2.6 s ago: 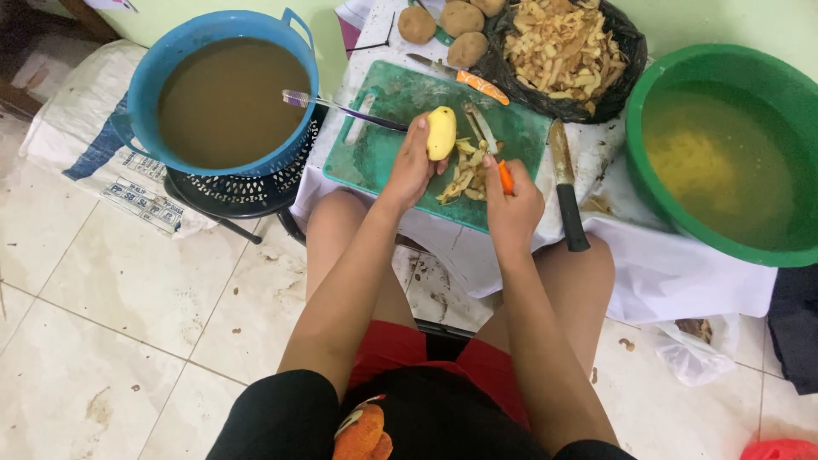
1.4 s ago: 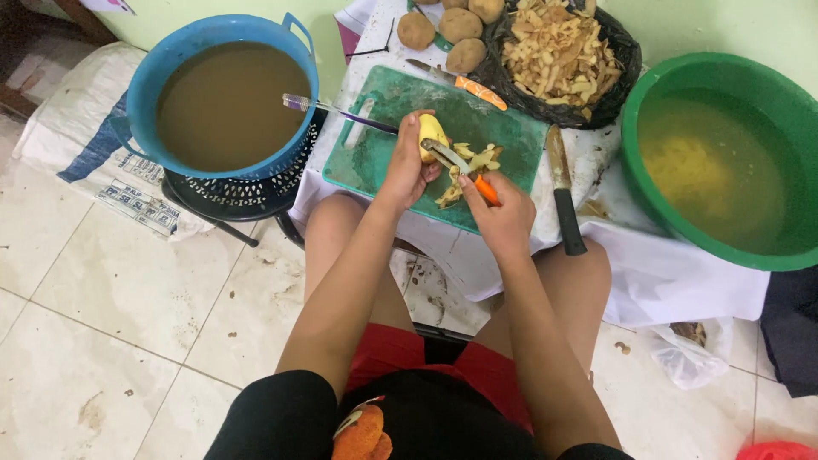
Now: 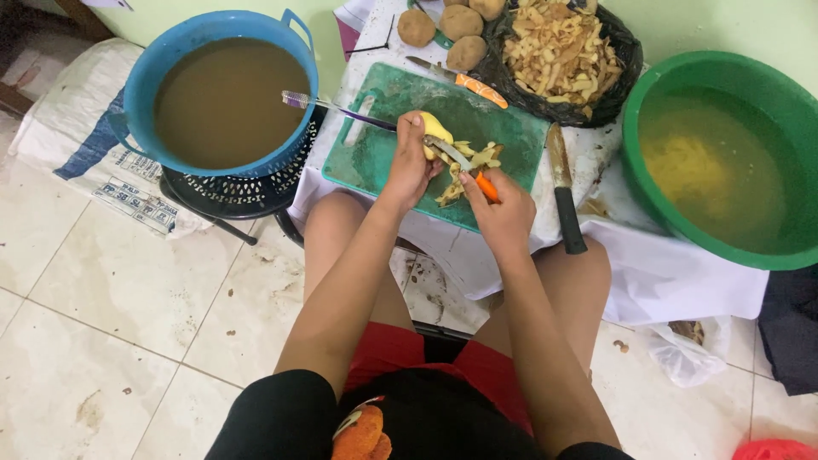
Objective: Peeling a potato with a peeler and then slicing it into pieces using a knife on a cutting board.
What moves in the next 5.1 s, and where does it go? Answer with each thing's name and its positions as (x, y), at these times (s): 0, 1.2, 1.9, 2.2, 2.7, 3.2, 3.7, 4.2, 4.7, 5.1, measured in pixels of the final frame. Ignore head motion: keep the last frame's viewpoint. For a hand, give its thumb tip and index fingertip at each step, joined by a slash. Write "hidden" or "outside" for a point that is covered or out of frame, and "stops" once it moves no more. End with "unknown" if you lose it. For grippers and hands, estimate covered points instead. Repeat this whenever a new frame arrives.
peeled yellow potato: (435, 133) (440, 138) (439, 138) (442, 140) (435, 136) (445, 146) (436, 140) (468, 175) (465, 174) (460, 165)
orange-handled peeler: (470, 170) (486, 161) (474, 165) (475, 164) (474, 167) (486, 160) (493, 153) (497, 147) stops
left hand: (414, 115)/(426, 118) (422, 115)/(434, 119) (426, 118)/(439, 122) (429, 119)/(441, 124) (419, 114)/(434, 120) (432, 121)/(445, 126) (442, 130)/(437, 116) (484, 194)/(487, 144) (481, 192)/(484, 140) (472, 181)/(472, 133)
right hand: (463, 174)/(481, 193) (478, 166)/(489, 187) (467, 170)/(482, 195) (467, 168)/(484, 191) (465, 172)/(481, 198) (479, 164)/(489, 187) (490, 160)/(493, 164) (495, 159)/(502, 158) (498, 159)/(502, 161) (502, 159)/(503, 161)

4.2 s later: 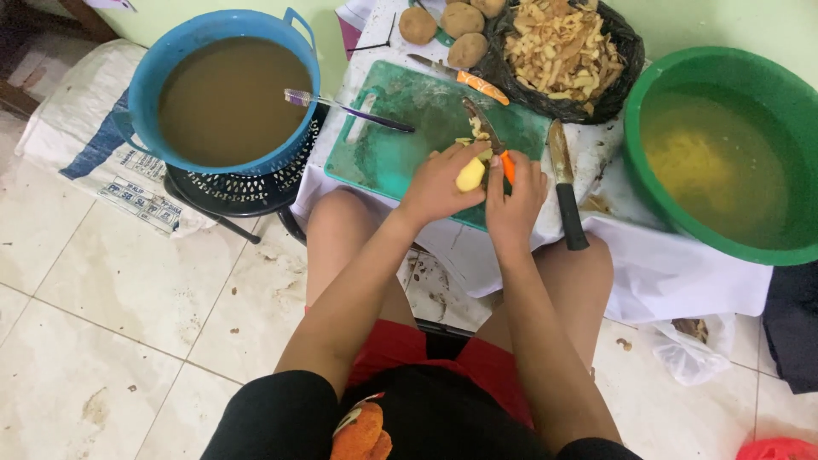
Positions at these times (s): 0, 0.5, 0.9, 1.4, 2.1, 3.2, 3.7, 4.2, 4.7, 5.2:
peeled yellow potato: (469, 174) (467, 173) (461, 164) (457, 162) (424, 139) (440, 128) (428, 133) (437, 136) (435, 149) (436, 149)
orange-handled peeler: (498, 146) (500, 147) (502, 147) (504, 147) (500, 155) (495, 154) (493, 158) (493, 155) (472, 164) (465, 166)
left hand: (486, 192)/(488, 142) (482, 191)/(485, 138) (473, 179)/(473, 132) (473, 177)/(470, 133) (422, 131)/(433, 110) (441, 133)/(436, 118) (398, 107)/(437, 126) (423, 120)/(432, 113) (420, 115)/(447, 143) (420, 117)/(444, 151)
right hand: (496, 158)/(503, 156) (499, 157)/(504, 159) (503, 157)/(504, 159) (507, 156)/(505, 162) (481, 167)/(499, 172) (482, 169)/(497, 175) (483, 173)/(497, 173) (486, 165)/(494, 176) (468, 173)/(480, 180) (462, 174)/(475, 184)

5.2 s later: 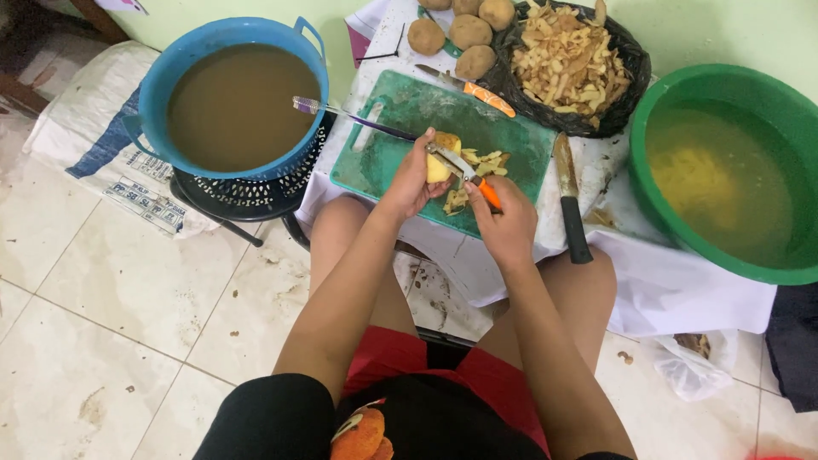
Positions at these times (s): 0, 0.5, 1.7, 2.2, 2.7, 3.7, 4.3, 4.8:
orange-handled peeler: (472, 175) (476, 173) (483, 173) (496, 167) (489, 176) (477, 172) (481, 171) (490, 167)
left hand: (428, 125)/(450, 159) (434, 125)/(455, 152) (434, 143)/(446, 138) (438, 147)/(453, 143) (430, 136)/(460, 153) (431, 137)/(455, 129) (442, 144)/(458, 132) (438, 142)/(454, 131)
right hand: (469, 182)/(481, 193) (473, 179)/(483, 198) (480, 180)/(487, 198) (495, 173)/(493, 195) (489, 177)/(486, 198) (475, 182)/(486, 195) (478, 178)/(487, 200) (488, 176)/(492, 192)

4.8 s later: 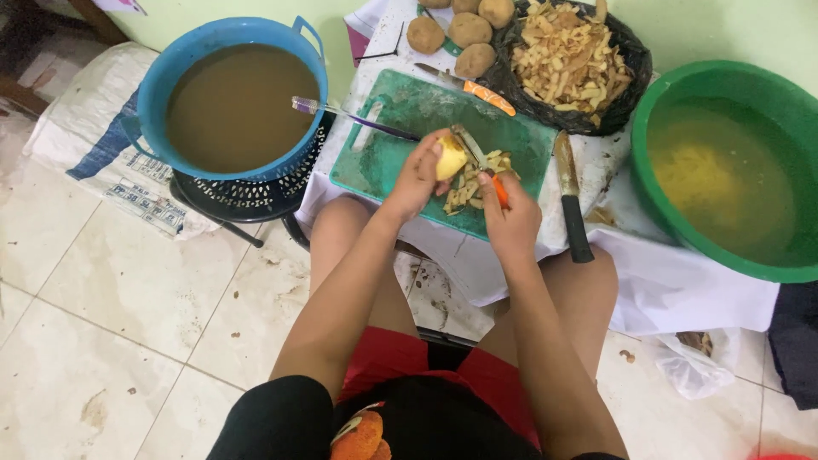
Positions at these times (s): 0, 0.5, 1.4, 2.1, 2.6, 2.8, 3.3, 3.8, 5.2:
left hand: (434, 143)/(450, 131) (427, 137)/(449, 129) (429, 135)/(452, 125) (432, 139)/(452, 130) (458, 175)/(450, 129) (457, 180)/(449, 132) (456, 184)/(458, 137) (461, 193)/(465, 139) (457, 190)/(462, 143)

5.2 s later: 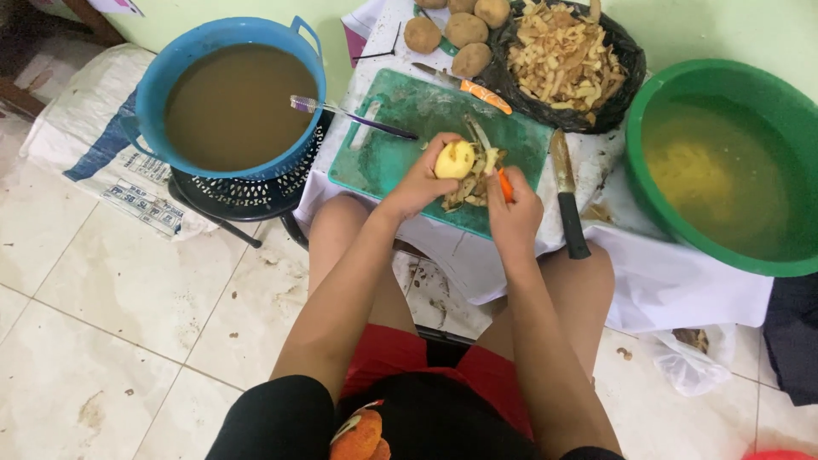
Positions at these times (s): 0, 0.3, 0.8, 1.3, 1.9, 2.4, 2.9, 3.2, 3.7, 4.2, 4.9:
peeled yellow potato: (454, 160) (442, 147) (447, 157) (444, 151) (453, 161) (451, 152) (446, 151) (456, 164) (456, 160) (445, 152) (458, 164)
orange-handled peeler: (495, 161) (477, 173) (482, 170) (478, 174) (485, 169) (492, 167) (477, 172) (482, 168) (492, 168) (483, 169) (495, 162)
left hand: (456, 188)/(461, 141) (448, 178)/(448, 130) (453, 184)/(452, 141) (449, 179)/(451, 136) (455, 186)/(454, 144) (461, 178)/(457, 134) (456, 173)/(448, 131) (467, 184)/(458, 148) (460, 175)/(456, 134) (448, 169)/(444, 127) (453, 171)/(463, 140)
right hand: (494, 172)/(494, 183) (477, 182)/(483, 196) (479, 179)/(488, 194) (476, 183)/(485, 198) (482, 175)/(489, 195) (486, 172)/(493, 194) (471, 179)/(486, 196) (478, 176)/(489, 197) (487, 171)/(493, 196) (475, 177)/(489, 194) (489, 167)/(497, 187)

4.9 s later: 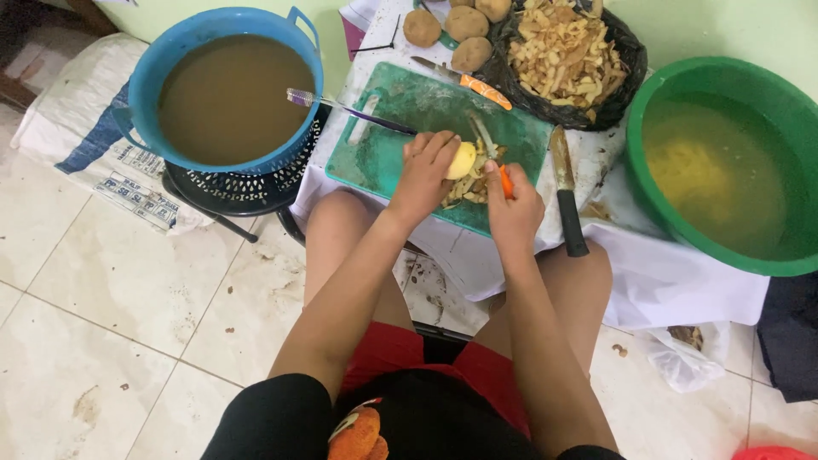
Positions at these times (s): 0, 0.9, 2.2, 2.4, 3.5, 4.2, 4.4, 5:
peeled yellow potato: (459, 160) (449, 153) (416, 142) (413, 136) stops
orange-handled peeler: (496, 158) (484, 164) (494, 150) (495, 160) (529, 176) (525, 181) (520, 180) (501, 193)
left hand: (453, 168)/(464, 136) (441, 155)/(448, 131) (419, 167)/(421, 119) (419, 152)/(417, 114) (460, 172)/(468, 168) (445, 171)/(463, 164) (439, 174)/(457, 172) (447, 182)/(440, 177)
right hand: (490, 163)/(497, 183) (478, 171)/(489, 193) (493, 170)/(497, 166) (495, 180)/(497, 178) (525, 191)/(524, 194) (522, 196)/(519, 198) (518, 195)/(518, 195) (503, 208)/(507, 206)

